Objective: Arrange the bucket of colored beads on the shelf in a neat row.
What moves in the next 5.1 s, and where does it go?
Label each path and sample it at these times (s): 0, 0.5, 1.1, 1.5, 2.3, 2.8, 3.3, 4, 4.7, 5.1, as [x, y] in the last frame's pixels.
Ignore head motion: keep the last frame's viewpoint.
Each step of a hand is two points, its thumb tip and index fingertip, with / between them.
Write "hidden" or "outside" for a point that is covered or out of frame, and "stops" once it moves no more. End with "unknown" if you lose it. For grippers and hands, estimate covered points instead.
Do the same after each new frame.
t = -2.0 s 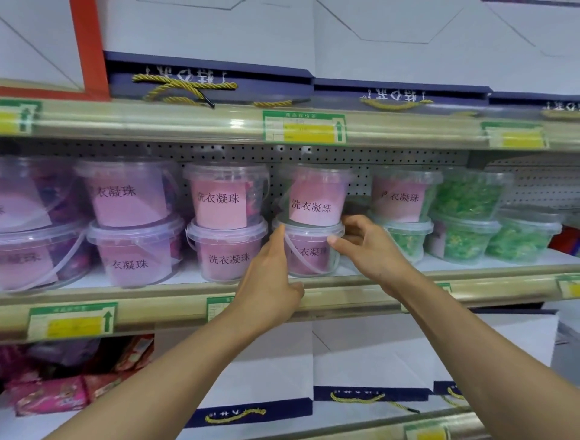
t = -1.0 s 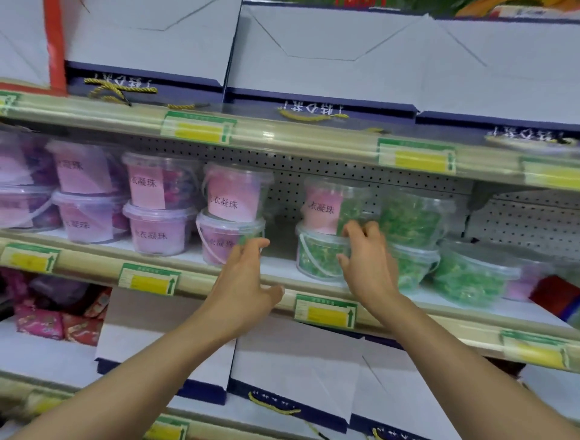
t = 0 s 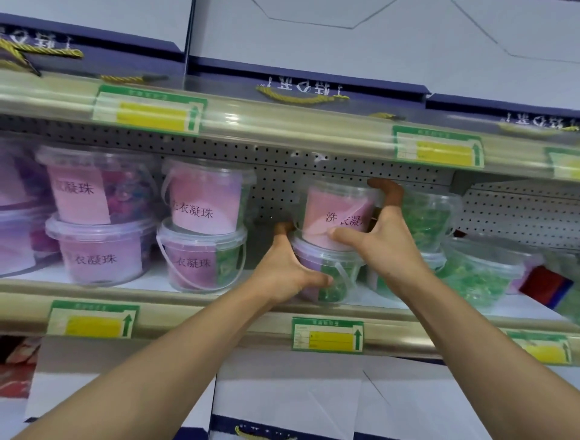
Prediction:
clear bead bucket with pink label: [337, 213] [328, 212] [330, 213] [330, 211] [314, 200] [273, 211] [246, 223] [293, 211] [307, 203] [302, 208]
clear bead bucket with pink label: [328, 270] [318, 266] [317, 268] [318, 269] [310, 269] [269, 293] [245, 306] [289, 297] [304, 265] [297, 268]
clear bead bucket with pink label: hidden hidden hidden hidden hidden [318, 233] [298, 235] [328, 226] hidden hidden
left hand: [336, 281]/[297, 227] [335, 286]/[280, 219] [329, 292]/[282, 225] [338, 288]/[289, 233] [337, 275]/[275, 211] [297, 294]/[227, 225] [277, 315]/[203, 243] [317, 299]/[249, 233] [319, 275]/[271, 219] [306, 280]/[265, 223]
right hand: [329, 230]/[368, 183] [339, 213]/[372, 175] [330, 222]/[365, 182] [318, 223]/[363, 183] [330, 262]/[338, 228] [337, 237]/[327, 211] [320, 224]/[312, 212] [343, 221]/[329, 211] [321, 257]/[325, 227] [317, 264]/[321, 229]

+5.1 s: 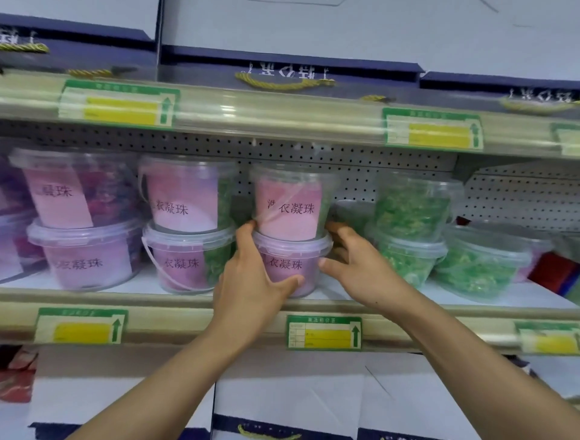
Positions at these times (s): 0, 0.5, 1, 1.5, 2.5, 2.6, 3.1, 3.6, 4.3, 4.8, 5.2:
clear bead bucket with pink label: [416, 206] [416, 206] [416, 206] [417, 211] [420, 212] [419, 212] [480, 207] [495, 217] [500, 217] [511, 217] [511, 218]
clear bead bucket with pink label: [410, 259] [410, 259] [410, 259] [414, 274] [413, 273] [413, 272] [464, 276] [486, 289] [492, 290] [502, 289] [501, 292]
clear bead bucket with pink label: [352, 220] [352, 220] [352, 220] [352, 220] [352, 220] [352, 220] [370, 227] [369, 230] [368, 244] [364, 247] [374, 248]
left hand: [300, 276]/[256, 219] [296, 302]/[265, 236] [393, 308]/[375, 252] [409, 278]/[370, 230] [399, 282]/[369, 228] [392, 283]/[368, 230] [375, 258]/[364, 214] [367, 226]/[370, 209] [378, 233]/[382, 213] [385, 233]/[383, 215] [378, 228]/[394, 214]
right hand: [312, 259]/[316, 222] [414, 269]/[422, 241] [440, 267]/[446, 251] [438, 272]/[444, 245] [418, 266]/[443, 247] [416, 263]/[447, 248] [470, 273]/[508, 259] [495, 289]/[528, 266] [497, 290]/[533, 269] [520, 296]/[537, 270] [516, 296]/[537, 271]

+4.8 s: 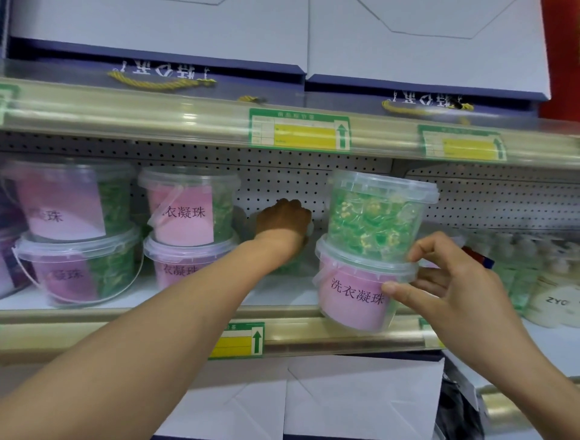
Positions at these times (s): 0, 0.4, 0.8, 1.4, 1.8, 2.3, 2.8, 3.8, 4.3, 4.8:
clear bead bucket with pink label: [378, 216] [379, 217] [375, 216] [373, 216] [367, 212] [301, 206] [293, 209] stops
clear bead bucket with pink label: [363, 288] [363, 290] [359, 287] [358, 288] [350, 281] [293, 274] [285, 272] [293, 273] stops
clear bead bucket with pink label: [295, 249] [301, 250] [293, 244] [289, 244] [286, 241] hidden hidden hidden hidden hidden
left hand: [304, 235]/[305, 216] [294, 230]/[312, 215] [262, 224]/[282, 211] [279, 231]/[286, 220] [266, 227]/[279, 219] [259, 277]/[253, 207] [259, 293]/[258, 228] [285, 247]/[265, 188] [288, 268]/[272, 196] [286, 275]/[272, 199]
right hand: [381, 294]/[403, 267] [379, 294]/[403, 268] [371, 289]/[399, 268] [371, 289]/[401, 268] [363, 282]/[392, 264] [304, 268]/[328, 249] [289, 265]/[313, 247] [310, 219]/[335, 178] [324, 229]/[320, 186] [323, 228]/[331, 190]

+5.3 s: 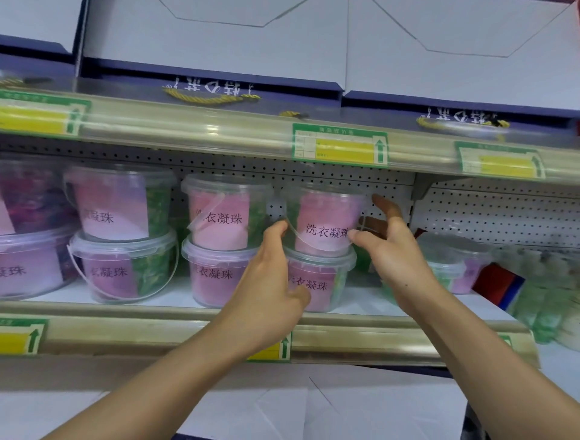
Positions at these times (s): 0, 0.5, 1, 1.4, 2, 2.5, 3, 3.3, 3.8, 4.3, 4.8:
clear bead bucket with pink label: [440, 269] [440, 269] [440, 269] [440, 269] [440, 269] [430, 276] [519, 298] [506, 294] [533, 304] [549, 330] outside
left hand: [307, 286]/[294, 213] [302, 290]/[291, 218] [295, 302]/[296, 236] [309, 281]/[301, 208] [308, 287]/[303, 213] [373, 313]/[384, 261] [419, 319]/[408, 251] [392, 288]/[397, 244] [453, 296]/[415, 219] [462, 304]/[404, 227] [467, 266]/[460, 236]
right hand: [347, 226]/[370, 191] [339, 229]/[366, 194] [345, 278]/[341, 245] [365, 253]/[367, 210] [351, 274]/[355, 221] [442, 291]/[449, 252] [451, 281]/[450, 259] [449, 287]/[448, 249] [488, 273]/[464, 257] [485, 296]/[470, 261] [518, 272]/[489, 256]

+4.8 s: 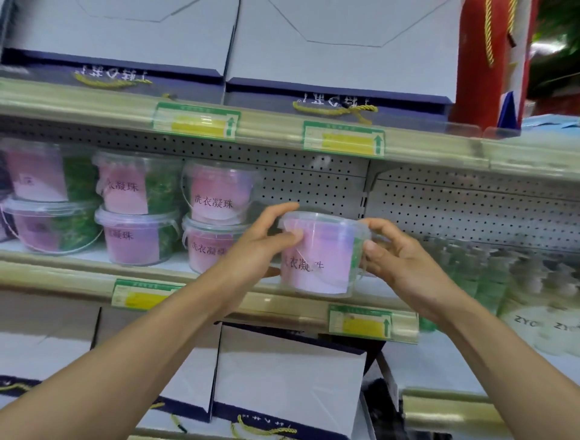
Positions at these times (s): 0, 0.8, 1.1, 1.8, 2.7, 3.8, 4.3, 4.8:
clear bead bucket with pink label: [322, 254] [303, 263] [254, 261] [241, 238] [264, 226] [308, 205] stops
clear bead bucket with pink label: hidden [356, 253] [302, 251] [300, 256] stops
left hand: [308, 232]/[310, 206] [289, 251]/[262, 229] [233, 245]/[217, 225] [240, 233]/[203, 204] [252, 217]/[219, 190] [294, 217]/[276, 201] [283, 251]/[278, 213] [274, 253]/[271, 214]
right hand: [360, 241]/[347, 228] [373, 247]/[375, 236] [318, 249]/[320, 235] [351, 233]/[339, 207] [321, 223]/[316, 215] [318, 218]/[327, 197] [318, 229]/[326, 208] [326, 241]/[338, 213]

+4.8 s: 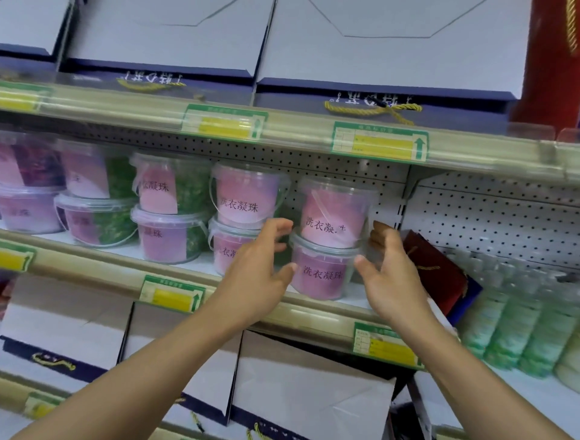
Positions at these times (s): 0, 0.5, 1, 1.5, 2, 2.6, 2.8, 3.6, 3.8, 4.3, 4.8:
clear bead bucket with pink label: [234, 247] [241, 250] [243, 250] [246, 250] [254, 253] stops
clear bead bucket with pink label: [323, 269] [320, 266] [319, 266] [317, 264] [307, 265] [307, 265] [307, 265] [307, 265] [307, 265] hidden hidden
left hand: [295, 261]/[295, 220] [224, 266]/[222, 212] [233, 253]/[216, 214] [233, 249]/[219, 215] [176, 272]/[178, 220] [54, 237]/[65, 197] [67, 229]/[70, 200] [58, 233]/[71, 200] [15, 262]/[44, 218] outside outside
right hand: [353, 252]/[370, 222] [320, 272]/[333, 243] [324, 261]/[336, 248] [325, 258]/[337, 244] [271, 279]/[286, 232] [156, 249]/[162, 219] [155, 250]/[155, 222] [153, 250]/[156, 224] [123, 262]/[132, 225] [33, 225]/[29, 198] [39, 214]/[21, 195]

